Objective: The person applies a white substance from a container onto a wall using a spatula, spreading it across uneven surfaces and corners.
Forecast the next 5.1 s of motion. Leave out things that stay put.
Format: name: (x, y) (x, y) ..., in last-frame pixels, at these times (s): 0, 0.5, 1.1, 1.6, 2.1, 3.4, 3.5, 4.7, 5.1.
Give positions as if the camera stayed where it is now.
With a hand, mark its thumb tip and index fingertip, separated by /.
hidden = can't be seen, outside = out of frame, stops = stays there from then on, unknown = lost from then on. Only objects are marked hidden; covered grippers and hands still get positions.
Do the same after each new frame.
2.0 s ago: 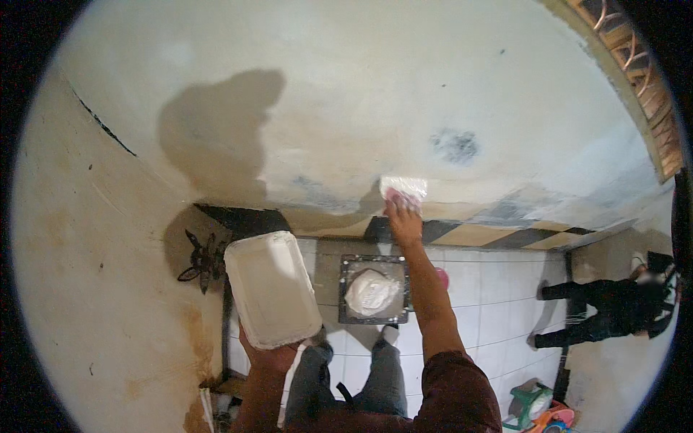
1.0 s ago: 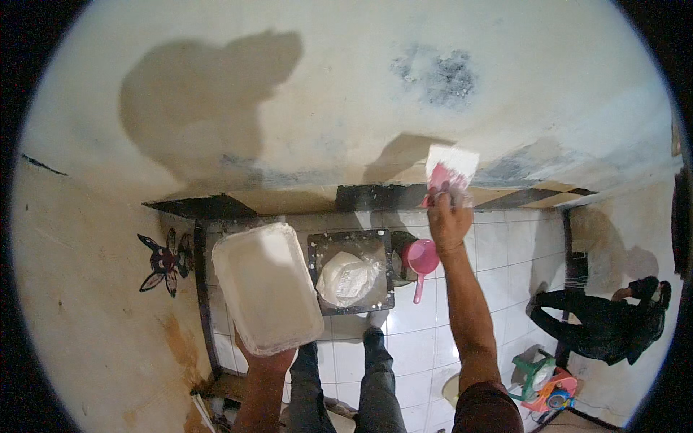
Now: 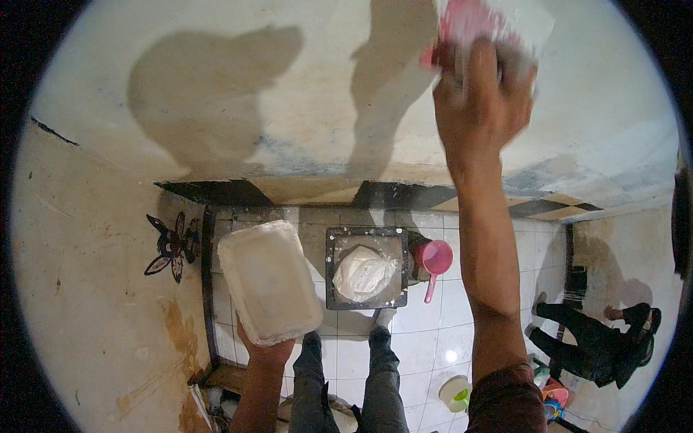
white rectangular plastic container: (270, 283) (265, 279) (261, 276) (297, 290) (360, 300) (452, 332) (455, 332) (391, 272) (394, 259)
pink putty-covered spatula: (487, 29) (441, 185) (344, 146) (469, 241) (455, 296) (438, 257) (442, 256) (439, 259) (435, 261)
right hand: (455, 63)/(461, 45) (431, 203)/(429, 195) (324, 159)/(331, 151) (484, 253)/(484, 235) (497, 286)/(480, 267) (466, 253)/(449, 234) (471, 255)/(452, 235) (462, 271)/(451, 260) (449, 279)/(445, 272)

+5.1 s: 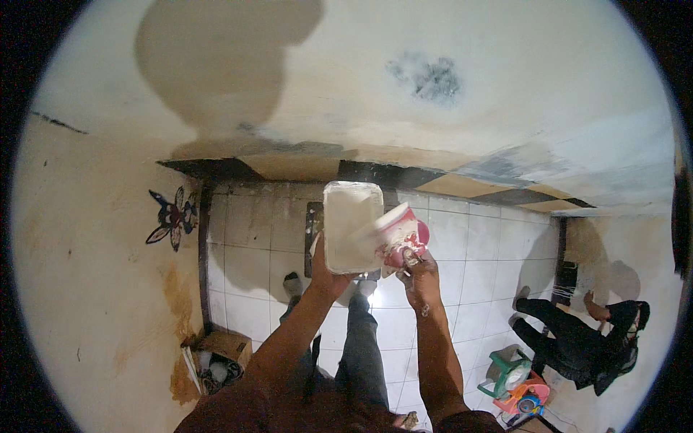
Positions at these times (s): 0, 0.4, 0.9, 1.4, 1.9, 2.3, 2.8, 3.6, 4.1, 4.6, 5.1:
white rectangular plastic container: (353, 227) (342, 198) (328, 198) (324, 205) (320, 212) (317, 214) (308, 215) (305, 220) (304, 224) (302, 226) (311, 223)
pink putty-covered spatula: (395, 233) (423, 189) (432, 182) (437, 171) (437, 185) (428, 176) (446, 164) (431, 158) (401, 161) (384, 176) (422, 167)
left hand: (338, 240)/(351, 223) (322, 213)/(338, 199) (314, 214)/(325, 199) (308, 222)/(323, 207) (304, 228)/(320, 213) (301, 229)/(319, 215) (291, 232)/(309, 215) (287, 236)/(304, 221) (285, 239)/(302, 226) (286, 241)/(303, 227) (295, 237)/(311, 224)
right hand: (407, 250)/(405, 244) (431, 201)/(430, 197) (436, 193)/(436, 192) (449, 170)/(449, 167) (443, 194)/(443, 191) (434, 176)/(434, 172) (461, 171)/(456, 165) (443, 162)/(438, 157) (414, 155)/(409, 152) (394, 173)/(389, 168) (432, 182)/(432, 174)

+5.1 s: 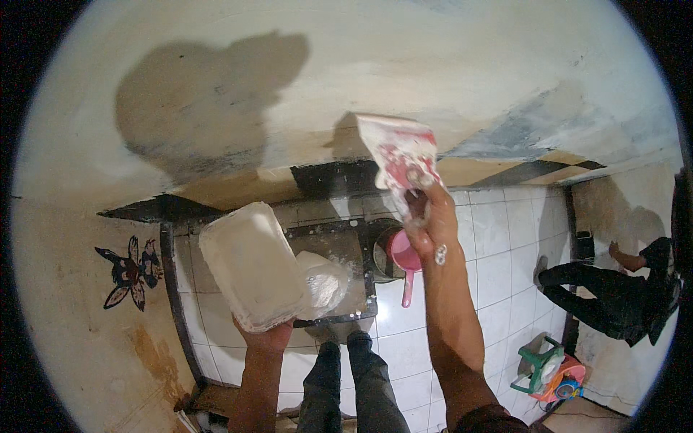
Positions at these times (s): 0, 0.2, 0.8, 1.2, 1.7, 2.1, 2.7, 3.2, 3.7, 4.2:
white rectangular plastic container: (254, 266) (264, 266) (253, 280) (205, 298) (217, 299) (245, 292) (225, 300) (246, 291) (240, 289) (200, 308)
pink putty-covered spatula: (402, 150) (464, 170) (478, 141) (350, 134) (347, 182) (469, 157) (271, 154) (437, 179) (396, 150) (237, 198)
left hand: (234, 292)/(257, 267) (248, 290)/(269, 267) (232, 307)/(252, 281) (190, 325)/(207, 300) (199, 323)/(218, 299) (228, 320)/(245, 294) (211, 328)/(227, 301) (233, 316)/(250, 292) (229, 317)/(241, 292) (191, 335)/(203, 308)
right hand: (422, 171)/(419, 158) (463, 186)/(468, 177) (463, 150)/(473, 152) (332, 148)/(340, 141) (351, 198)/(354, 191) (460, 168)/(465, 172) (248, 175)/(256, 164) (437, 190)/(438, 185) (369, 161)/(376, 159) (232, 219)/(243, 201)

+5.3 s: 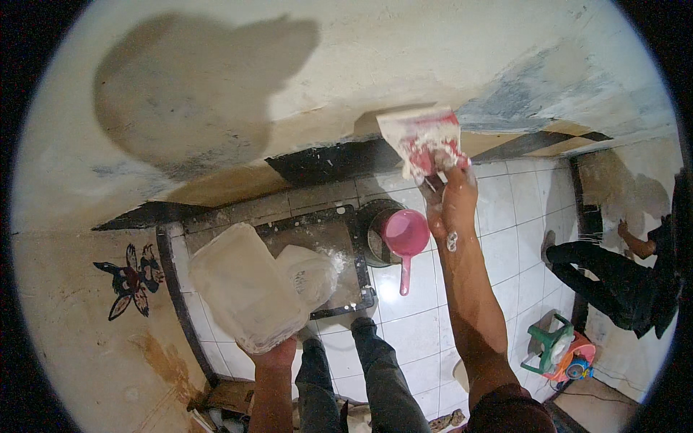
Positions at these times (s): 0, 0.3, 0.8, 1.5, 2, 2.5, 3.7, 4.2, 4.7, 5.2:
white rectangular plastic container: (249, 288) (268, 280) (271, 276) (218, 319) (219, 310) (220, 316) (182, 326) (185, 323) (200, 319) (221, 308)
pink putty-covered spatula: (424, 140) (433, 148) (469, 136) (253, 147) (391, 178) (342, 135) (224, 163) (254, 142) (304, 100) (355, 134)
left hand: (230, 319)/(248, 288) (252, 309)/(270, 281) (253, 307)/(271, 278) (207, 343)/(221, 319) (210, 336)/(222, 310) (213, 341)/(223, 317) (172, 350)/(184, 325) (175, 348)/(186, 325) (188, 344)/(201, 321) (208, 338)/(220, 311)
right hand: (439, 153)/(441, 145) (438, 145)/(442, 141) (492, 148)/(492, 138) (236, 173)/(249, 152) (408, 185)/(409, 174) (318, 149)/(324, 146) (241, 162)/(240, 152) (268, 138)/(268, 133) (306, 103)/(305, 99) (372, 127)/(367, 127)

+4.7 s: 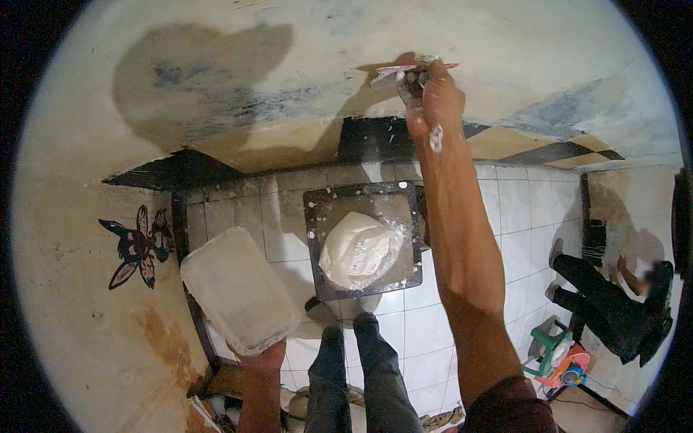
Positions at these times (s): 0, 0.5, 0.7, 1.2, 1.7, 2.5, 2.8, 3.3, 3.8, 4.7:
white rectangular plastic container: (240, 291) (277, 277) (285, 277) (262, 284) (215, 310) (194, 321) (199, 326) (236, 305) (237, 306) (256, 291)
pink putty-covered spatula: (416, 69) (441, 112) (467, 85) (536, 117) (266, 113) (251, 149) (241, 129) (410, 108) (278, 144) (393, 192)
left hand: (223, 322)/(241, 294) (258, 312)/(275, 281) (268, 309)/(286, 277) (247, 315)/(264, 284) (202, 335)/(216, 308) (183, 351)/(194, 322) (189, 356)/(199, 327) (234, 334)/(248, 308) (232, 334)/(248, 307) (239, 320)/(257, 293)
right hand: (419, 71)/(416, 69) (457, 110)/(451, 108) (495, 89)/(487, 83) (519, 130)/(526, 130) (261, 154)/(265, 138) (268, 181)/(260, 158) (273, 163)/(245, 151) (425, 140)/(409, 120) (328, 179)/(305, 176) (402, 221)/(404, 210)

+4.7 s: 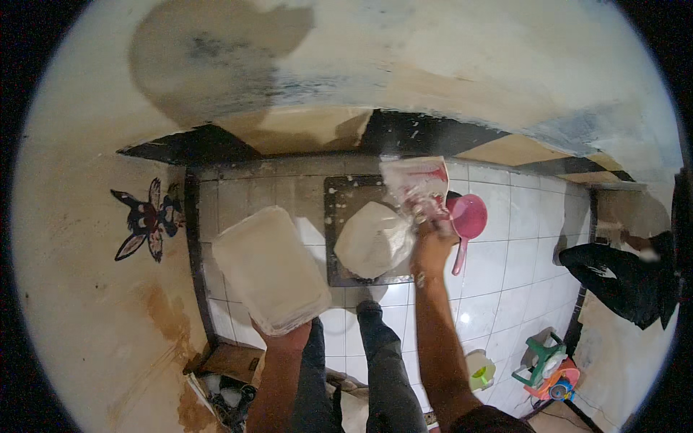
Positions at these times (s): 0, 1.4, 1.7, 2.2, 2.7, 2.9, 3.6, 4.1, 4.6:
white rectangular plastic container: (272, 271) (274, 273) (301, 261) (303, 263) (304, 266) (298, 268) (277, 277) (227, 303) (205, 305)
pink putty-covered spatula: (417, 185) (324, 98) (507, 128) (332, 88) (421, 122) (285, 105) (407, 188) (295, 222) (316, 151)
left hand: (252, 299)/(273, 273) (257, 301)/(279, 277) (285, 290)/(307, 265) unknown
right hand: (423, 215)/(426, 204) (356, 121)/(361, 110) (507, 148)/(504, 140) (363, 128)/(363, 114) (447, 154)/(448, 143) (320, 133)/(324, 117) (419, 212)/(418, 203) (314, 244)/(315, 229) (334, 160)/(333, 159)

